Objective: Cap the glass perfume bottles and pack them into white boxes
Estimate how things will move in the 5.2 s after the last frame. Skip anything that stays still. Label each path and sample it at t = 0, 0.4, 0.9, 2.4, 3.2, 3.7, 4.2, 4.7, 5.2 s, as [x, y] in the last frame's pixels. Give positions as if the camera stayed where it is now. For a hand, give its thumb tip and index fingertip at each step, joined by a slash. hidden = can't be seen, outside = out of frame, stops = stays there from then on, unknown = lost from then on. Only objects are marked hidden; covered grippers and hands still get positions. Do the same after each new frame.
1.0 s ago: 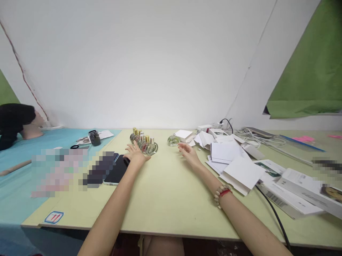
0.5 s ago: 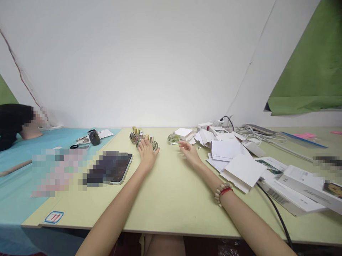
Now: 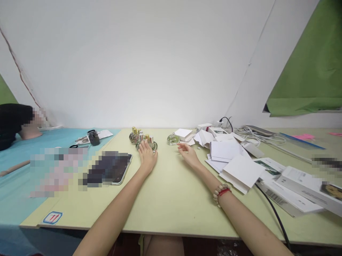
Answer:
left hand: [155, 150]/[148, 140] [158, 150]/[149, 141] [152, 149]/[149, 143] [162, 160]/[158, 157] [134, 161]/[124, 155] [132, 164]/[124, 160] [131, 161]/[127, 154] [168, 160]/[165, 162] [168, 158]/[168, 159]
right hand: [181, 151]/[178, 145] [183, 155]/[182, 147] [182, 156]/[181, 149] [175, 149]/[172, 146] [178, 149]/[175, 145] [177, 149]/[174, 146] [178, 149]/[175, 146] [176, 152]/[177, 141] [172, 143]/[176, 137]

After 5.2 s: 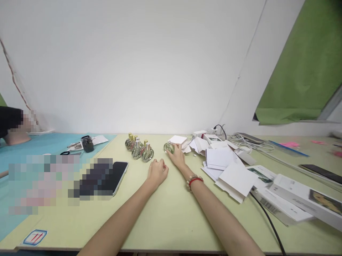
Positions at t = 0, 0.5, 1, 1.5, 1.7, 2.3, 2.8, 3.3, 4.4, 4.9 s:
round green glass perfume bottle: [169, 148] [168, 163] [172, 168] stops
left hand: [165, 167]/[165, 168] [170, 166]/[165, 164] [175, 170]/[169, 169] [174, 168]/[169, 170] stops
right hand: [168, 151]/[172, 144] [184, 158]/[180, 154] [193, 158]/[190, 158] unknown

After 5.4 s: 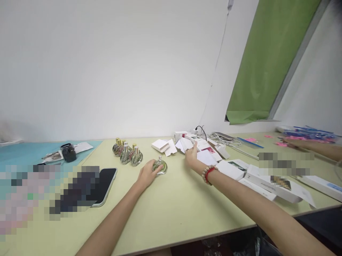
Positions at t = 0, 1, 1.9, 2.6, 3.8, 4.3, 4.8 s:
round green glass perfume bottle: [160, 167] [161, 167] [161, 167] [163, 167] [146, 160] [140, 161] [140, 161]
small perfume bottle cap: hidden hidden [178, 157] [163, 153] [145, 153] [141, 152] [141, 152]
plain white cardboard box insert: [219, 175] [219, 175] [219, 175] [219, 175] [219, 175] [219, 175] [220, 165]
left hand: [162, 166]/[157, 169] [162, 165]/[158, 169] [163, 166]/[157, 169] [162, 166]/[162, 162] [148, 161]/[143, 156] [158, 167]/[160, 163] [166, 178]/[167, 175]
right hand: [176, 155]/[176, 153] [185, 155]/[186, 155] [179, 160]/[179, 159] [170, 145]/[164, 150] [157, 170]/[157, 158] [200, 179]/[201, 154] [214, 173]/[216, 150]

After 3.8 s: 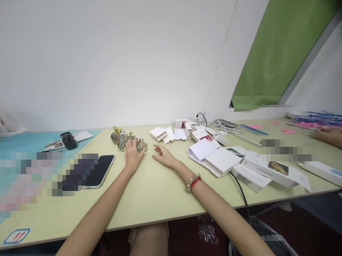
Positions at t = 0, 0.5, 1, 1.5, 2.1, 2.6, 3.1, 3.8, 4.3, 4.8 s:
plain white cardboard box insert: [222, 161] [222, 161] [209, 150] [154, 145] [158, 143] [156, 150] [155, 147] stops
white perfume box with printed picture: [274, 169] [274, 169] [274, 169] [274, 169] [274, 169] [274, 169] [274, 169] [274, 169] [274, 169] [206, 147]
left hand: [144, 148]/[139, 144] [153, 153]/[155, 150] [161, 163]/[162, 161] [160, 157]/[153, 142] [159, 155]/[148, 138] [158, 150]/[160, 146] [152, 146]/[149, 142] [148, 146]/[150, 146] stops
right hand: [153, 156]/[154, 145] [194, 165]/[198, 141] [209, 159]/[213, 136] [155, 141]/[158, 135] [163, 141]/[160, 143] [157, 141]/[157, 136] [156, 142]/[159, 136] [187, 137]/[193, 131] [213, 143]/[224, 133] [210, 162]/[198, 141]

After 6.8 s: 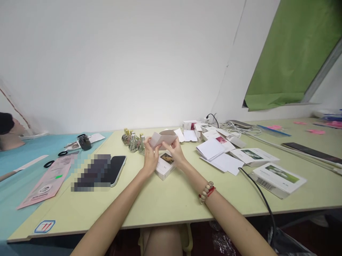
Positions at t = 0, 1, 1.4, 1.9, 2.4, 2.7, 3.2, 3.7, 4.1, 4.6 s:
plain white cardboard box insert: [164, 139] [163, 143] [167, 145] [166, 143] [166, 147] [166, 145] [173, 142] [188, 134] [181, 135] [183, 133]
white perfume box with printed picture: [165, 164] [165, 164] [165, 164] [165, 164] [165, 164] [165, 164] [165, 164] [168, 152] [165, 158] [167, 164]
left hand: [159, 146]/[152, 138] [166, 154]/[157, 136] [171, 155]/[163, 141] [165, 154]/[160, 138] [164, 156]/[162, 140] [165, 156]/[161, 138] [175, 162]/[163, 139] [168, 148]/[162, 142] [164, 148]/[169, 148] [168, 151]/[165, 145]
right hand: [166, 142]/[169, 134] [168, 139]/[164, 138] [167, 146]/[161, 139] [175, 137]/[170, 134] [168, 141]/[167, 141] [173, 136]/[169, 135] [172, 140]/[171, 135] [192, 133]/[190, 131] [183, 134]/[183, 130] [184, 132]/[186, 127]

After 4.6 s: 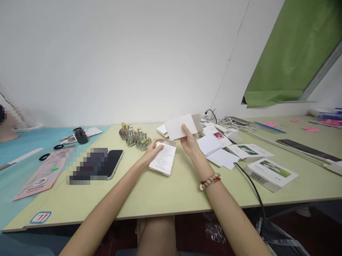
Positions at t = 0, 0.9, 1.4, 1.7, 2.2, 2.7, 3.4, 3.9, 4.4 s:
plain white cardboard box insert: [181, 127] [175, 130] [173, 133] [172, 130] [162, 136] hidden hidden hidden hidden
white perfume box with printed picture: [164, 158] [163, 158] [158, 150] [164, 148] [162, 148] [162, 146] [144, 144] [168, 165] [154, 163]
left hand: [165, 146]/[163, 140] [172, 148]/[163, 135] [167, 147]/[156, 134] [168, 147]/[158, 133] [164, 147]/[154, 134] [162, 144]/[162, 140] [141, 131]/[159, 138] [170, 144]/[168, 152] [153, 153]/[157, 157]
right hand: [183, 126]/[184, 121] [177, 129]/[179, 122] [173, 133]/[175, 124] [167, 136]/[173, 119] [170, 133]/[169, 130] [173, 134]/[172, 131] [183, 130]/[183, 127] [171, 140]/[170, 137] [149, 146]/[150, 132]

